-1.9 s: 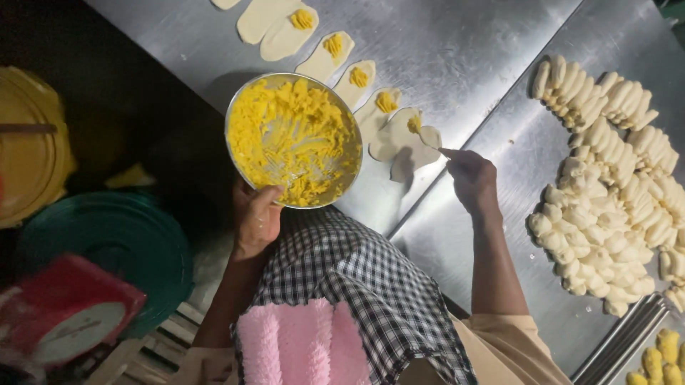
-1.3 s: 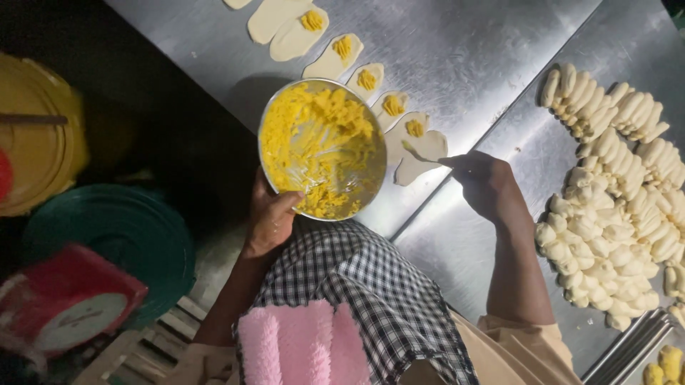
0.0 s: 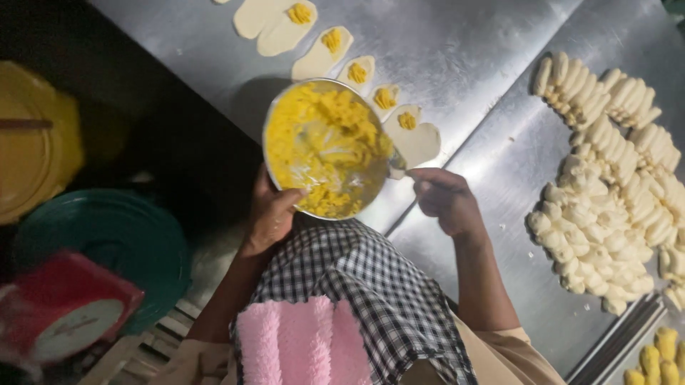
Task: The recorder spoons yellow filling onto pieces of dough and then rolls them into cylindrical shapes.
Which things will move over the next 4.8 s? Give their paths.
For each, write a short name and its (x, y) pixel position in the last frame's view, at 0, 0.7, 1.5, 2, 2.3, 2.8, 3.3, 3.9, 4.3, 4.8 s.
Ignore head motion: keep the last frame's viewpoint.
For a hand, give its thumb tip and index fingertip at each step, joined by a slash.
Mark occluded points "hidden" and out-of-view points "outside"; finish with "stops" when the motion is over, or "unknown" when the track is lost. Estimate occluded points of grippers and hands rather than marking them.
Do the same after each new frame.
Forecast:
metal bowl of yellow filling: (327, 149) (312, 144) (310, 82) outside outside stops
metal fork: (400, 169) (448, 162) (334, 105) (334, 105) hidden hidden hidden hidden hidden hidden
dough piece with yellow filling: (424, 144) (424, 144) (424, 144) (424, 144) (424, 144) (420, 152) (422, 158) (415, 163) (423, 152) (402, 158)
left hand: (303, 191)/(291, 156) (291, 191)/(281, 158) (269, 118)/(271, 95) outside outside (425, 120)/(430, 124) (408, 148)/(417, 151) (425, 149)/(427, 142) (416, 157)/(415, 156) (378, 158)/(390, 154)
right hand: (423, 190)/(414, 177) (458, 184)/(455, 167) (450, 128)/(453, 118) (396, 152)/(401, 141) (428, 163)/(433, 154) (444, 141)/(450, 129) (431, 178)/(435, 165) (424, 159)/(434, 160) (405, 177)/(419, 156) (432, 120)/(432, 134)

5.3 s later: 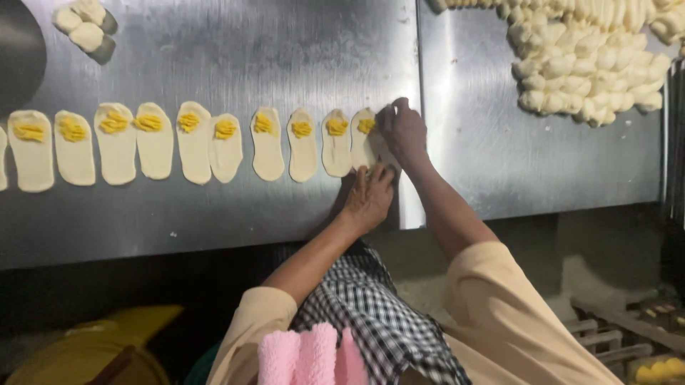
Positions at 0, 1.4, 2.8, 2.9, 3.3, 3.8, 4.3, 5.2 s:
dough piece with yellow filling: (385, 152) (391, 166) (374, 204) (373, 207) (387, 148) (435, 176) (481, 147) (481, 147)
dough piece with yellow filling: (364, 137) (364, 137) (364, 137) (364, 137) (364, 137) (364, 137) (364, 137) (370, 152)
left hand: (385, 192)/(386, 179) (379, 197)/(379, 189) (271, 204)/(264, 195) (273, 203)/(263, 194) (274, 203)/(263, 193) (275, 206)/(266, 195) (362, 112)/(366, 103) (372, 139)/(367, 126)
right hand: (388, 101)/(394, 100) (379, 113)/(392, 136) (364, 194)/(387, 166) (357, 232)/(381, 202) (389, 113)/(416, 89) (440, 192)/(443, 176) (403, 121)/(398, 112) (379, 141)/(386, 130)

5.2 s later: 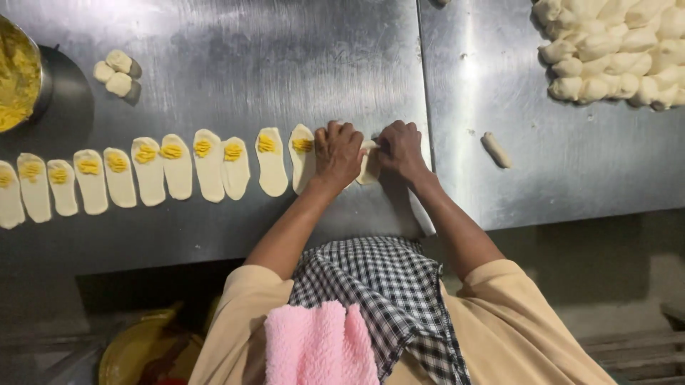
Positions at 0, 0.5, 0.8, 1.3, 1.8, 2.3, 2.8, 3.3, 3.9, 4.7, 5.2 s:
dough piece with yellow filling: (368, 163) (370, 153) (362, 161) (366, 172) (362, 165) (349, 151) hidden hidden hidden (484, 148) (482, 138)
left hand: (364, 151)/(358, 139) (365, 168)/(364, 157) (354, 196)/(362, 177) (220, 233)/(217, 223) (218, 233)/(216, 225) (218, 224)/(215, 216) (224, 230)/(221, 223) (221, 222)/(218, 216) (222, 223)/(219, 216) (261, 186)/(258, 178) (323, 133)/(319, 120)
right hand: (377, 151)/(382, 139) (368, 181)/(365, 160) (358, 119)/(359, 105) (352, 120)/(363, 136) (348, 132)/(362, 152) (338, 126)/(349, 134) (347, 143)/(355, 160) (350, 145)/(355, 142) (355, 187)/(373, 165) (484, 163)/(495, 154) (477, 145)/(494, 136)

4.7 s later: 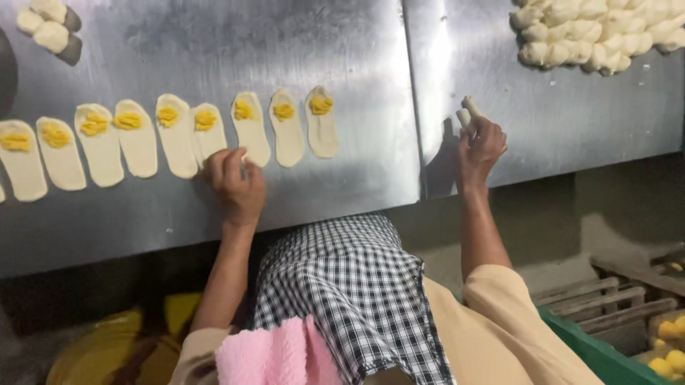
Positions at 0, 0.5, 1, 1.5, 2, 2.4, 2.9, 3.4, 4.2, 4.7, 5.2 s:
dough piece with yellow filling: (474, 109) (470, 108) (451, 111) stops
dough piece with yellow filling: (463, 118) (460, 109) (440, 113) stops
dough piece with yellow filling: (321, 122) (321, 122) (321, 122) (322, 137) (323, 140) (322, 130) (317, 149) (313, 146) (317, 160) (310, 154) hidden
left hand: (244, 161)/(241, 152) (309, 103)/(305, 88) (310, 99)/(313, 93) (304, 136)/(312, 129) (318, 125)/(309, 118) (325, 136)/(322, 129) (288, 189)/(294, 165) (135, 221)/(122, 213) stops
right hand: (464, 133)/(475, 123) (456, 115)/(471, 106) (357, 99)/(354, 86) (341, 142)/(331, 130) (330, 127)/(333, 119) (329, 144)/(329, 129) (301, 99)/(309, 88) (299, 94)/(313, 107) (298, 111)/(312, 130) (294, 118)/(307, 132) (294, 129)/(307, 139)

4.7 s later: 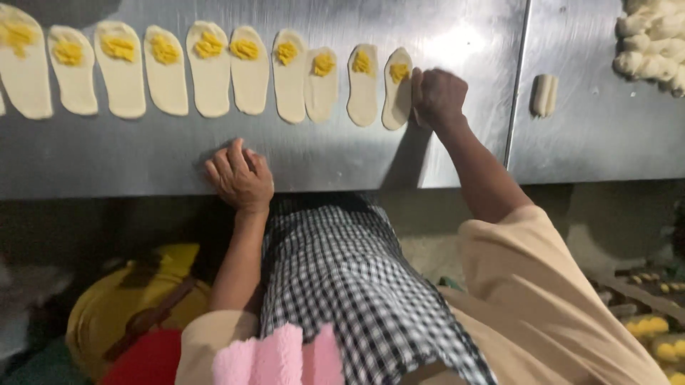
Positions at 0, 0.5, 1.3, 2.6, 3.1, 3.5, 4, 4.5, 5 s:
dough piece with yellow filling: (420, 115) hidden hidden (531, 91) stops
dough piece with yellow filling: (397, 89) (397, 89) (397, 89) (397, 89) (402, 96) (410, 99) (399, 97) (404, 92) (386, 116)
left hand: (245, 154)/(238, 146) (246, 153)/(239, 144) (245, 152)/(238, 143) (399, 52)/(407, 44) (392, 61)/(403, 57) (396, 102)/(405, 90) (400, 88)/(392, 81) (402, 111)/(404, 95) (316, 149)/(319, 131)
right hand: (418, 76)/(423, 93) (417, 87)/(422, 100) (413, 102)/(436, 76) (428, 52)/(425, 36) (418, 65)/(415, 56) (431, 104)/(427, 88) (404, 97)/(413, 87) (392, 126)/(409, 97) (384, 61)/(397, 47)

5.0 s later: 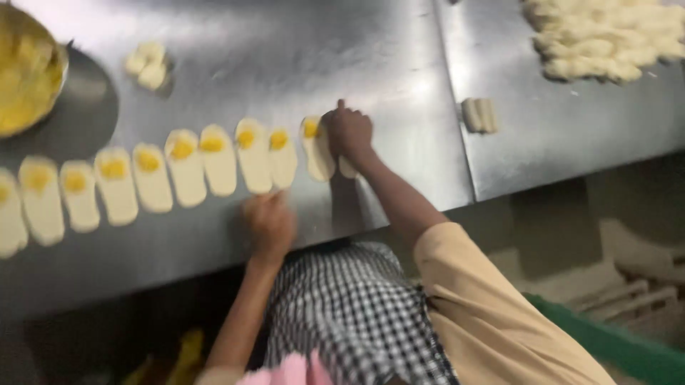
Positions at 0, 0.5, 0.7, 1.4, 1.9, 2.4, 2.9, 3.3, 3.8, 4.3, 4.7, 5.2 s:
dough piece with yellow filling: (347, 166) (345, 163) (345, 164) (344, 166) hidden hidden hidden (356, 219) (406, 167) (454, 116) (459, 121) (459, 121)
left hand: (284, 210)/(283, 194) (207, 223)/(201, 218) (206, 222)/(200, 218) (203, 226)/(197, 218) (204, 226)/(197, 221) (203, 228)/(197, 224) (203, 226)/(196, 223) (205, 226)/(200, 224) (205, 225)/(201, 221) (206, 221)/(204, 216) (301, 121)/(299, 106) (306, 152)/(316, 146)
right hand: (333, 122)/(341, 108) (328, 117)/(339, 133) (327, 113)/(335, 121) (328, 124)/(338, 134) (329, 130)/(336, 139) (331, 136)/(340, 148) (337, 149)/(348, 148) (329, 246)/(345, 214) (324, 197)/(343, 169) (456, 123)/(467, 117) (348, 116)/(339, 105) (344, 159)/(333, 142)

